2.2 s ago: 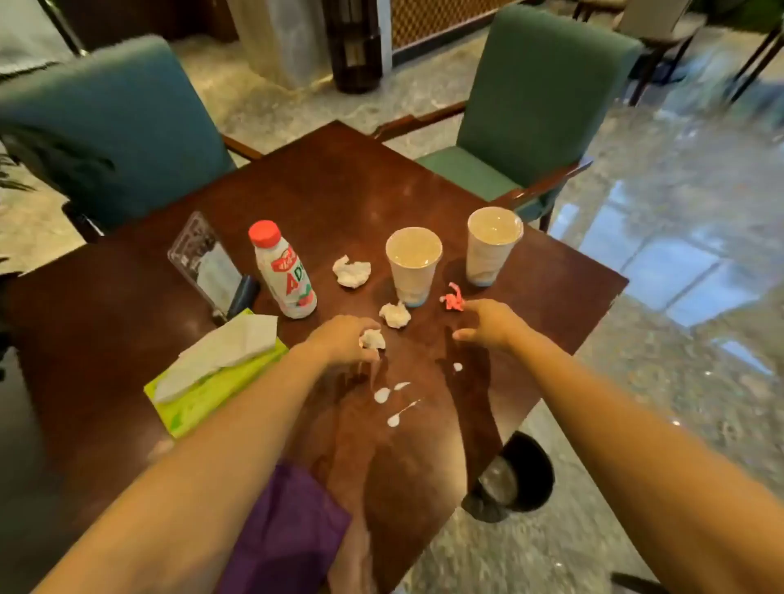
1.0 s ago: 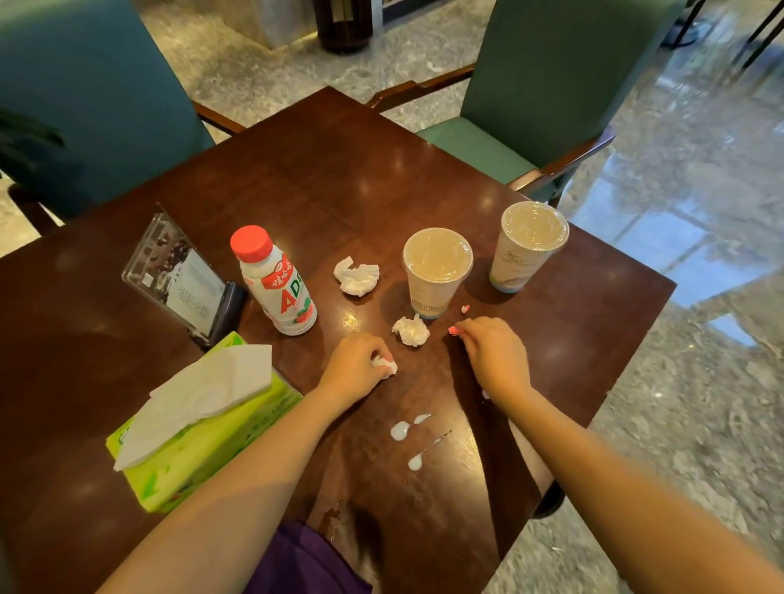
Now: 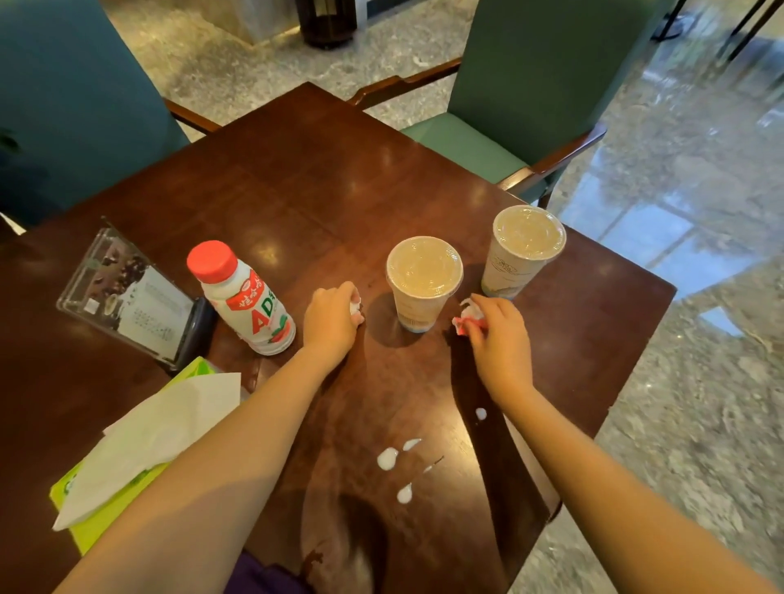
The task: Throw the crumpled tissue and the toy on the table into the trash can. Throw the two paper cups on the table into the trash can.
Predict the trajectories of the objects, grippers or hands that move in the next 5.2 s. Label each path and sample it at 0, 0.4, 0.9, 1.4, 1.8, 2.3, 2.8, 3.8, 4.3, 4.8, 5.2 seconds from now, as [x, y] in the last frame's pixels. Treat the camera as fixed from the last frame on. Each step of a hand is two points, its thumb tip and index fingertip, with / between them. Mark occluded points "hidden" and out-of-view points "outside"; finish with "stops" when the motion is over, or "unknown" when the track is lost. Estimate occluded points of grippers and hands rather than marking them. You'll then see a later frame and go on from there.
crumpled white tissue: [356, 312] [360, 338] [486, 355] [641, 385] [604, 458] [537, 472] [523, 490] stops
small pink toy: [462, 325] [451, 334] [548, 363] [682, 403] [635, 461] [549, 473] [514, 489] stops
white paper cup: [423, 283] [423, 283] [423, 283] [423, 283] [423, 283] [423, 283] [423, 283] [423, 283] [435, 280] [628, 324] [656, 459]
white paper cup: [521, 251] [521, 251] [521, 251] [521, 251] [521, 251] [521, 251] [521, 251] [521, 251] [533, 261] [762, 374] [730, 486]
left hand: [360, 312]/[356, 301] [380, 347]/[366, 328] [502, 361]/[499, 343] [651, 395]/[640, 361] [639, 414]/[608, 358] [637, 413]/[617, 355] [632, 416]/[613, 356] [450, 312]/[402, 222] [458, 293]/[428, 224] [682, 358]/[625, 257] [709, 512]/[673, 434]
right hand: [472, 317]/[473, 294] [462, 328]/[455, 323] [512, 357]/[496, 345] [647, 403]/[637, 385] [621, 462]/[616, 453] [547, 475]/[553, 458] [566, 490]/[566, 475] [501, 267]/[531, 192] [532, 258]/[555, 204] [763, 386]/outside [727, 508]/[764, 443]

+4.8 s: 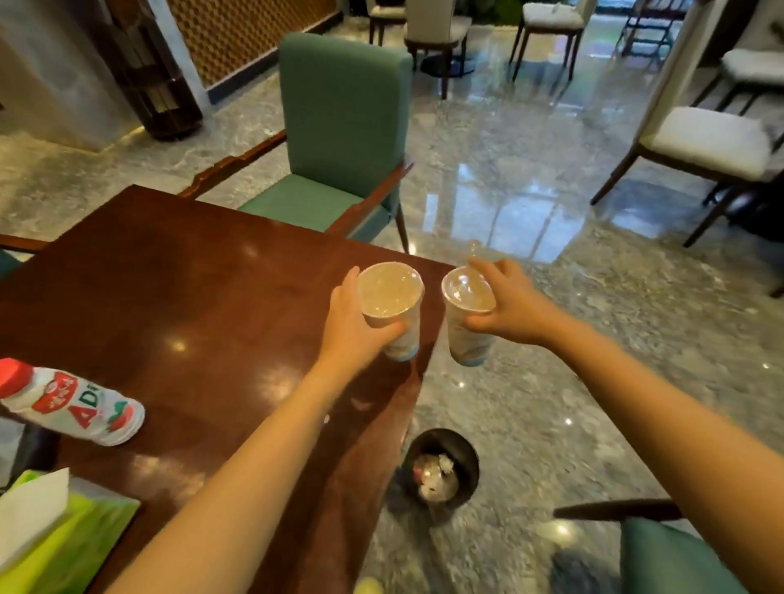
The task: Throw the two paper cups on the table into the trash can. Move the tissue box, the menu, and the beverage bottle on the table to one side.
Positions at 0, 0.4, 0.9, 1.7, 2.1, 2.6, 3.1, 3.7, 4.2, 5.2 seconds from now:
white paper cup: [393, 309] [479, 400] [432, 454] [420, 456] [428, 467] [427, 469] [427, 469] hidden hidden hidden
white paper cup: [469, 314] [522, 398] [480, 459] [464, 453] [454, 469] [457, 485] [457, 485] hidden hidden hidden
green tissue box: [55, 539] [55, 539] [55, 539] [55, 539] [55, 539] [55, 539] [55, 539] [55, 539] outside outside
left hand: [406, 322]/[356, 265] [500, 423]/[469, 376] [457, 465]/[420, 435] [441, 465]/[409, 441] [437, 482]/[419, 461] [462, 475]/[451, 475] [255, 517]/[255, 520] outside outside outside
right hand: [460, 322]/[471, 258] [518, 415]/[532, 358] [472, 474]/[487, 433] [455, 466]/[474, 431] [447, 490]/[460, 460] [465, 479]/[457, 466] [339, 483]/[338, 472] [81, 558]/[110, 504] outside outside

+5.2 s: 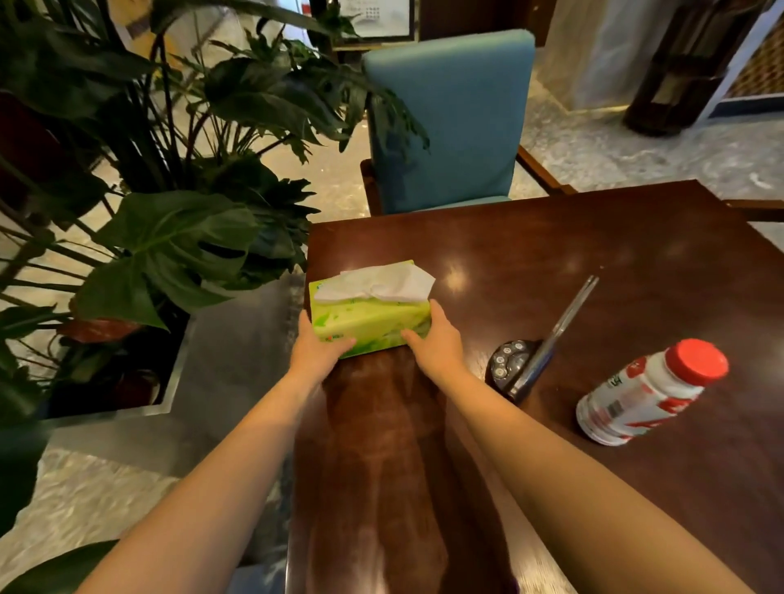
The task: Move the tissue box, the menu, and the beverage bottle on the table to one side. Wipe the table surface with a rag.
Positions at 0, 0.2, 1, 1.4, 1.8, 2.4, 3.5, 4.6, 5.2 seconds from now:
clear acrylic menu stand: [549, 343] [549, 343] [552, 344] [520, 293] [487, 256] [486, 260] [482, 267] stops
white beverage bottle with red cap: [646, 394] [646, 394] [637, 393] [645, 311] [588, 266] [568, 262] stops
purple rag: outside outside outside outside hidden hidden outside [557, 395] [594, 542]
left hand: [360, 339]/[317, 313] [372, 371]/[328, 362] [540, 351]/[539, 334] [503, 286]/[501, 274] [469, 246]/[471, 239] [467, 252]/[466, 237] [420, 544]/[400, 474] [504, 520]/[479, 466] [506, 526]/[482, 464]
right hand: [404, 330]/[421, 301] [413, 366]/[432, 331] [622, 415]/[653, 365] [639, 320]/[665, 283] [581, 270]/[602, 241] [560, 271]/[581, 241] outside [535, 405]/[542, 364] [575, 568]/[579, 509]

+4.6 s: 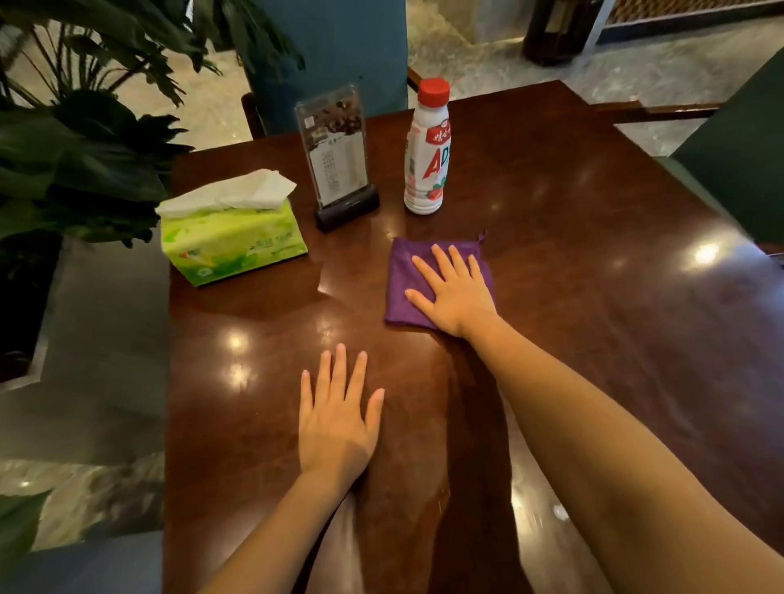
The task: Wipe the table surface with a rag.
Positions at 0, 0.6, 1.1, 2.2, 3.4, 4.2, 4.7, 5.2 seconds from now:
purple rag: [437, 284] [471, 399] [490, 281] [456, 500] [569, 502] [538, 515] [743, 415] [681, 480]
left hand: [378, 389]/[358, 352] [378, 391]/[360, 349] [379, 391]/[361, 349] [372, 387]/[359, 350] [454, 443]/[442, 393] [498, 444]/[483, 389] [598, 420]/[600, 378] [454, 422]/[446, 376]
right hand: [410, 291]/[417, 255] [445, 415]/[450, 369] [467, 278]/[478, 249] [431, 517]/[426, 457] [538, 507]/[556, 463] [553, 505]/[562, 451] [770, 470]/outside [674, 496]/[655, 439]

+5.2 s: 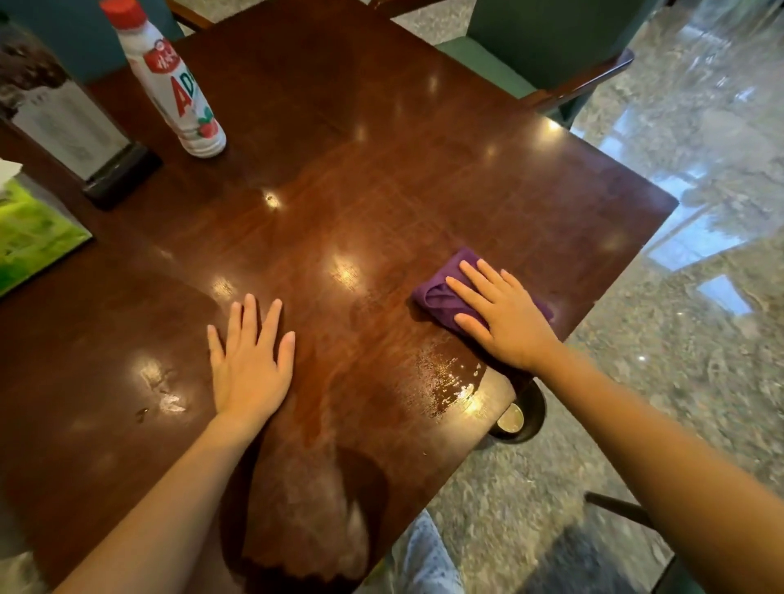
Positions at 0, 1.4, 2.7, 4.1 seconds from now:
purple rag: [472, 298] [395, 278] [329, 305] [180, 496]
left hand: [290, 333]/[274, 299] [273, 334]/[269, 301] [208, 363]/[192, 328] [54, 590]/[116, 495]
right hand: [458, 309]/[453, 276] [385, 299]/[375, 266] [303, 332]/[307, 296] [138, 492]/[148, 468]

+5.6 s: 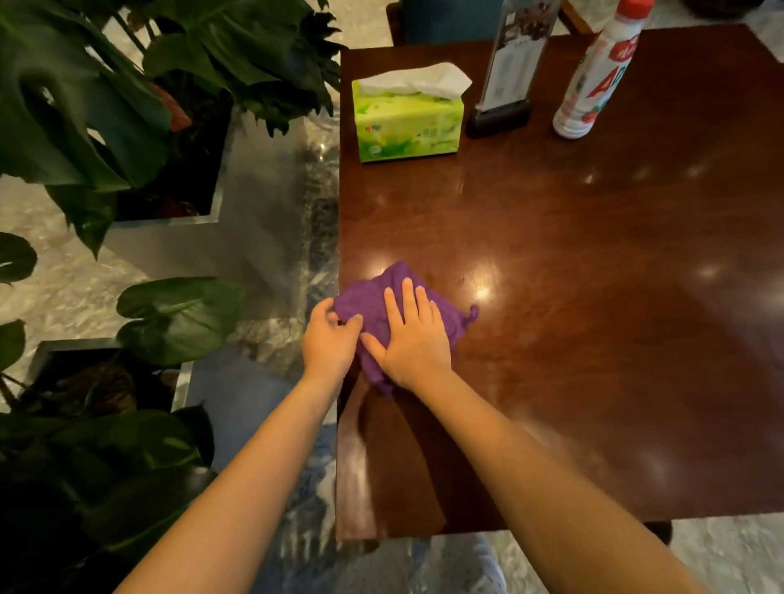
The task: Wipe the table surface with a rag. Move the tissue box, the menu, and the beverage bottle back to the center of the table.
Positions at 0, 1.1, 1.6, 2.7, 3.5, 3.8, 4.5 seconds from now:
green tissue box: [409, 114] [409, 114] [409, 114] [460, 145] [548, 216] [522, 198] [509, 203]
purple rag: [394, 325] [394, 455] [394, 455] hidden hidden hidden hidden
left hand: [359, 317]/[335, 300] [386, 340]/[378, 327] [417, 195]/[396, 197] [438, 166]/[414, 132] [539, 241]/[503, 202] [521, 223]/[484, 181] [520, 31]/[502, 13]
right hand: [363, 328]/[391, 284] [452, 416]/[442, 400] [486, 203]/[491, 209] [494, 155]/[504, 121] [599, 240]/[609, 202] [570, 216]/[580, 176] [597, 54]/[629, 35]

